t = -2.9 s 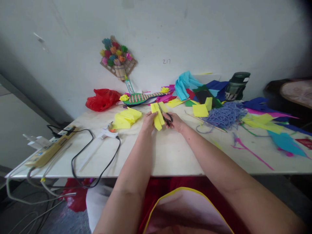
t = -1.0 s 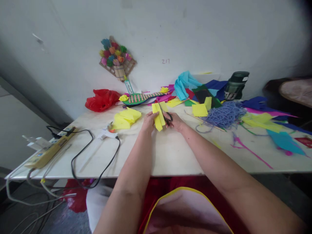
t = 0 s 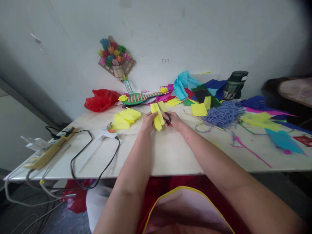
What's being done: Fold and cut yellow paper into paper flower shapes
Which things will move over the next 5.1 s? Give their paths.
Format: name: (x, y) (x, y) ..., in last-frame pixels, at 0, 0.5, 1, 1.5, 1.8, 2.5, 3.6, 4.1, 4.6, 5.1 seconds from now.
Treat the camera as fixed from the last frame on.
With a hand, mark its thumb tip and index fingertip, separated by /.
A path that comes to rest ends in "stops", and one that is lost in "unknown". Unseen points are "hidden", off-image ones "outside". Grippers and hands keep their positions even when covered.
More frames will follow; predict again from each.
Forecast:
black-handled scissors: (165, 116) (165, 116) (166, 116) (166, 115) (166, 116) (165, 116) (165, 115) (165, 114) (172, 112) (164, 116)
folded yellow paper: (157, 116) (158, 117) (159, 118) (159, 117) (159, 118) (159, 117) (159, 118) (158, 118) (154, 116) (150, 114)
left hand: (158, 112)/(158, 112) (159, 113)/(160, 113) (160, 113)/(161, 113) (160, 113)/(161, 113) (160, 113)/(161, 113) (160, 114)/(161, 113) (160, 114)/(161, 113) (159, 114)/(159, 112) (154, 112)/(153, 112) (151, 111)/(150, 112)
right hand: (162, 113)/(164, 119) (164, 111)/(162, 116) (164, 111)/(163, 117) (164, 111)/(163, 116) (164, 111)/(164, 116) (163, 111)/(164, 116) (162, 112)/(164, 116) (163, 112)/(165, 116) (167, 111)/(170, 111) (164, 120)/(165, 119)

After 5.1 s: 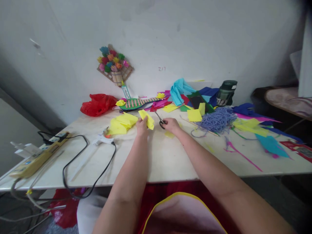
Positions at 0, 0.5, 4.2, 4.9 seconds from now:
folded yellow paper: (147, 120) (148, 119) (158, 121) (156, 115)
left hand: (148, 116)/(147, 117) (149, 117)/(148, 117) (158, 120)/(156, 118) (149, 114)/(149, 119)
right hand: (161, 125)/(162, 124) (169, 124)/(171, 120) (165, 119)/(166, 120) (166, 116)/(166, 117)

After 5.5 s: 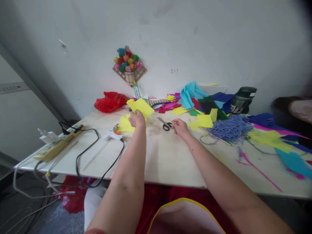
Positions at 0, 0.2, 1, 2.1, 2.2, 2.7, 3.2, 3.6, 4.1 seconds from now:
black-handled scissors: (165, 124) (165, 124) (165, 124) (174, 122) (174, 122) (175, 122) (185, 118) (189, 119) (189, 118)
folded yellow paper: (141, 108) (136, 111) (141, 120) (147, 120) (147, 120) (148, 120) (166, 108) (166, 127) (166, 127)
stack of yellow paper sheets: (127, 124) (127, 124) (127, 124) (147, 123) (147, 123) (148, 124) (164, 112) (164, 130) (163, 129)
left hand: (137, 111)/(137, 112) (132, 113)/(131, 115) (132, 120)/(126, 117) (138, 122)/(131, 119) (139, 122)/(131, 118) (142, 119)/(131, 112) (158, 111)/(152, 107) (158, 119)/(148, 112) (154, 118)/(147, 116)
right hand: (172, 122)/(172, 122) (172, 123)/(171, 123) (169, 125)/(168, 126) (175, 127)/(177, 124) (175, 127)/(177, 125) (177, 128)/(177, 125) (184, 123)/(186, 120) (187, 124)/(190, 121) (185, 121)/(189, 119)

